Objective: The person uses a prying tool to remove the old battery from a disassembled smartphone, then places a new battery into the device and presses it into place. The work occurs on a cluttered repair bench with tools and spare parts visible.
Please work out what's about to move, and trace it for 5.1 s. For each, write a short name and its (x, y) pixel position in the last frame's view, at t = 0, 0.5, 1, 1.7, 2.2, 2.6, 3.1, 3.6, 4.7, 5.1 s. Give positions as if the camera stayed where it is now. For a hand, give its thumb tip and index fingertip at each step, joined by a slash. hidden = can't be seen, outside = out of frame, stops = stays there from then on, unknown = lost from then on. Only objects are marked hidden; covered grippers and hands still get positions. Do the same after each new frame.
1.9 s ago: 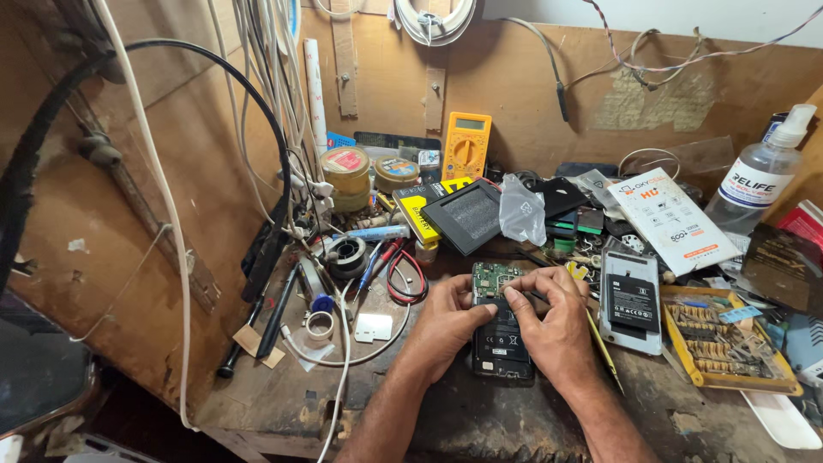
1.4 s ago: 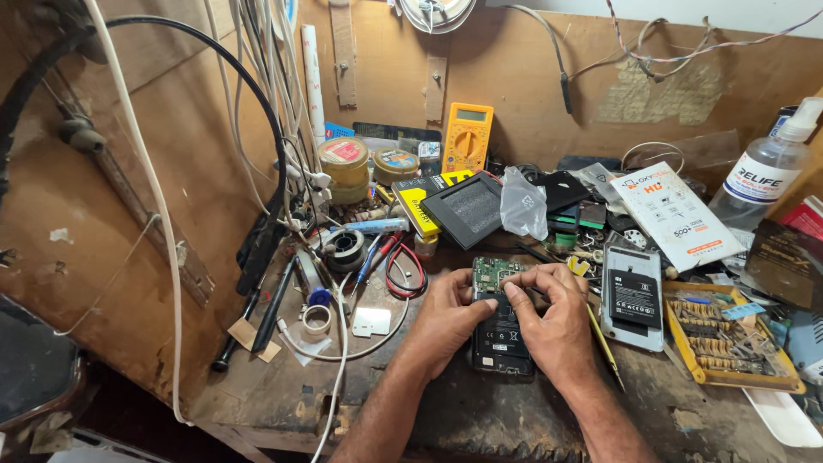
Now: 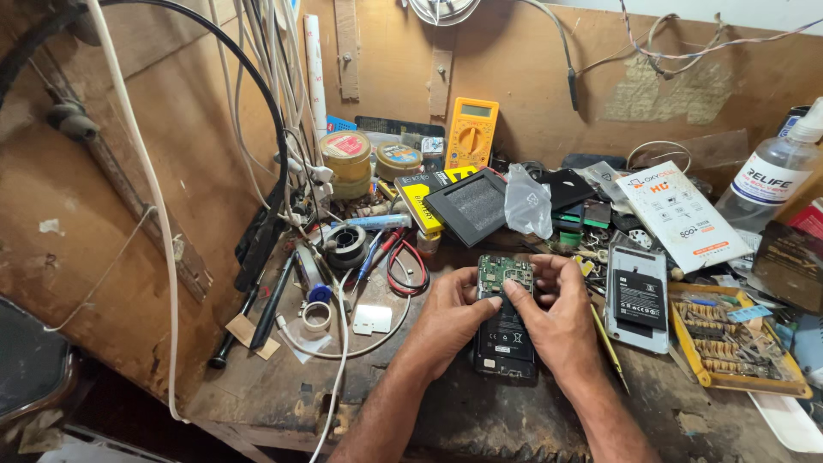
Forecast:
disassembled smartphone with green circuit board: (505, 316) (506, 318) (500, 309) (497, 307) (496, 307) (496, 309) (495, 312) (492, 311) stops
flat white box with orange print: (683, 216) (683, 216) (683, 216) (683, 216) (683, 216) (683, 216) (683, 216) (683, 216) (663, 219) (715, 183)
left hand: (498, 305)/(500, 279) (497, 305)/(497, 278) (487, 289)/(492, 275) (497, 308)/(492, 273) (477, 273)/(486, 271) (484, 287)/(486, 276) (486, 300)/(466, 251) (481, 298)/(460, 257) (476, 303)/(476, 279) (476, 295)/(478, 273)
right hand: (507, 285)/(533, 259) (507, 286)/(540, 257) (538, 272)/(557, 256) (547, 277)/(549, 279) (550, 279)/(551, 279) (561, 287)/(562, 291) (552, 288)/(557, 290) (546, 291)/(551, 291) (659, 259)/(715, 228) (734, 215)/(759, 206)

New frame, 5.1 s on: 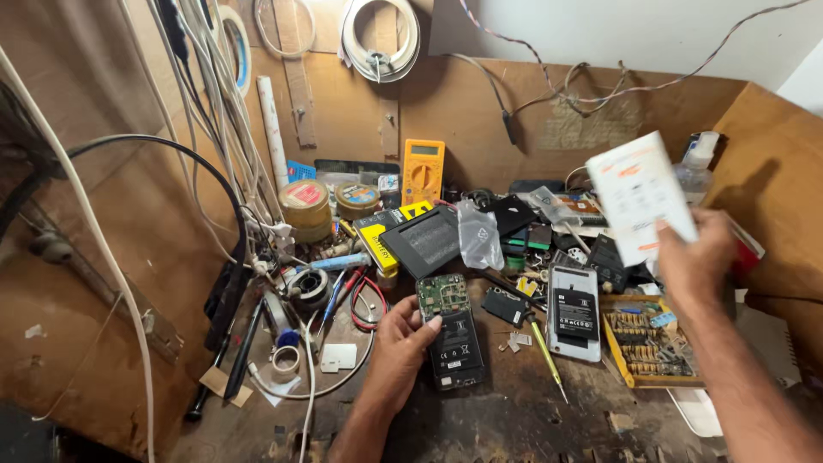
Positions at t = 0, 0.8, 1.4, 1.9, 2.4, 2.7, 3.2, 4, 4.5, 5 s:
disassembled smartphone with green circuit board: (450, 332) (435, 353) (445, 347) (448, 348) (457, 322) (456, 324) (452, 321) (446, 320) (452, 319) (452, 315)
flat white box with orange print: (642, 198) (476, 352) (449, 360) (445, 364) (450, 337) (437, 340) stops
left hand: (439, 319)/(441, 297) (409, 342)/(403, 324) (411, 334)/(420, 335) (405, 398)/(368, 350) (403, 349)/(389, 314) (419, 356)/(399, 305) (422, 357)/(398, 309) (424, 355)/(400, 309) (298, 363)/(277, 331) (291, 362)/(263, 339)
right hand: (661, 225)/(681, 216) (475, 317)/(479, 294) (470, 385)/(481, 327) (477, 395)/(475, 319) (475, 365)/(475, 299) (463, 354)/(466, 302) (448, 358)/(454, 308) (445, 355)/(444, 312) (460, 336)/(470, 302) (464, 333)/(476, 301)

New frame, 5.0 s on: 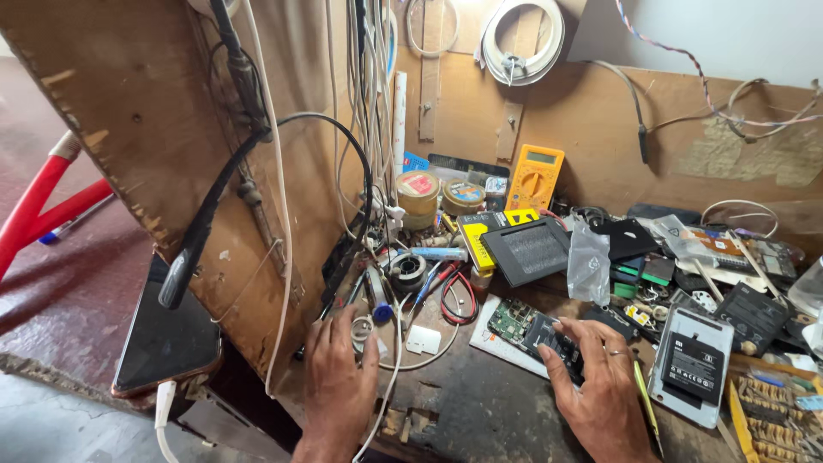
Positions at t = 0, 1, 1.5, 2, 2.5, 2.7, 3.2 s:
slim black hand tool: (354, 291) (359, 316) (491, 372) (515, 353) (577, 362) (606, 347) (599, 325)
small black tool cap: hidden hidden hidden (505, 335) (432, 279) (449, 308) (470, 330)
left hand: (373, 335)/(354, 308) (348, 330)/(344, 308) (461, 361)/(455, 330) (498, 322)/(514, 321) (434, 267)/(443, 264) (468, 293)/(467, 290) (477, 338)/(467, 318)
right hand: (545, 353)/(565, 323) (551, 350)/(569, 327) (529, 390)/(531, 353) (524, 359)/(506, 381) (566, 369)/(571, 351) (598, 347)/(603, 307) (599, 337)/(609, 317)

